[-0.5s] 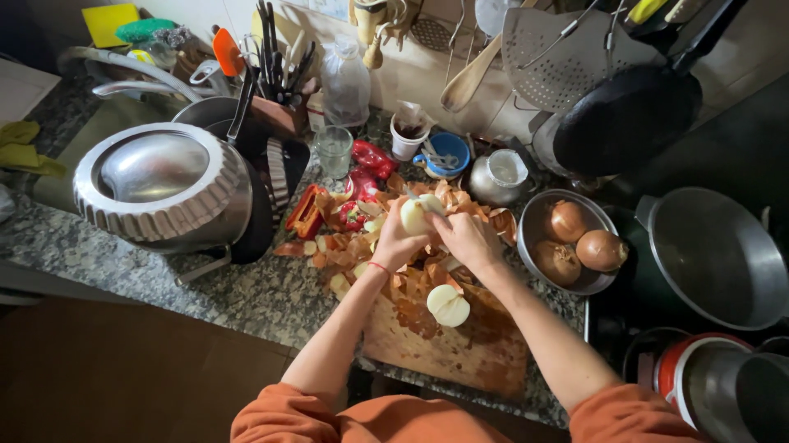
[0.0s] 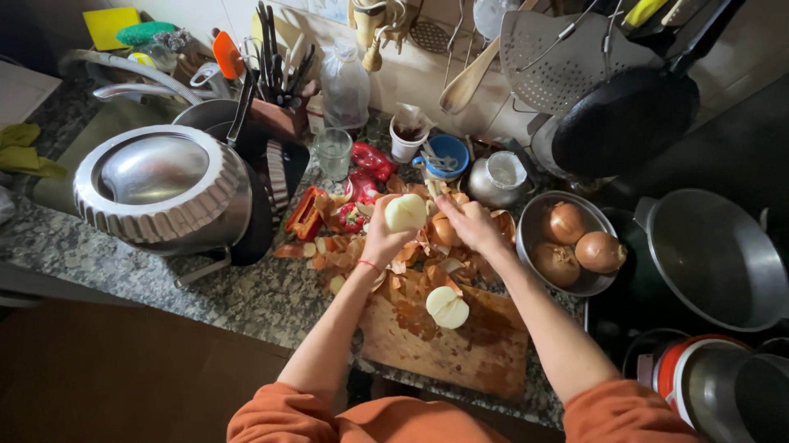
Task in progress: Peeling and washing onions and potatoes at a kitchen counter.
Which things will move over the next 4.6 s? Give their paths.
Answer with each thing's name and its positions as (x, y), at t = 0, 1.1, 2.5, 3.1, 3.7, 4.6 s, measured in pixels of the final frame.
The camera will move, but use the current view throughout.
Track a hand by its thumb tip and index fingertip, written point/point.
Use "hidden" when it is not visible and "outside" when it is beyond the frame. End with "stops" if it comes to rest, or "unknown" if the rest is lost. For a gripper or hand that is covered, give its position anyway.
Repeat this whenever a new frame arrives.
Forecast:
peeled onion half: (404, 213) (397, 302) stops
onion half with some skin: (448, 306) (449, 307) (425, 214) (420, 208) (411, 211) (417, 228)
small kitchen knife: (434, 192) (466, 284) (437, 208) (430, 215) (436, 207) (424, 207)
left hand: (413, 230)/(397, 196) (442, 331)/(437, 280) (395, 205)/(425, 200) (391, 203)/(413, 197) (380, 211)/(404, 199) (393, 214)/(413, 210)
right hand: (441, 200)/(449, 218) (455, 307)/(462, 301) (427, 240)/(459, 231) (423, 235)/(441, 240) (423, 241)/(438, 222) (413, 257)/(439, 216)

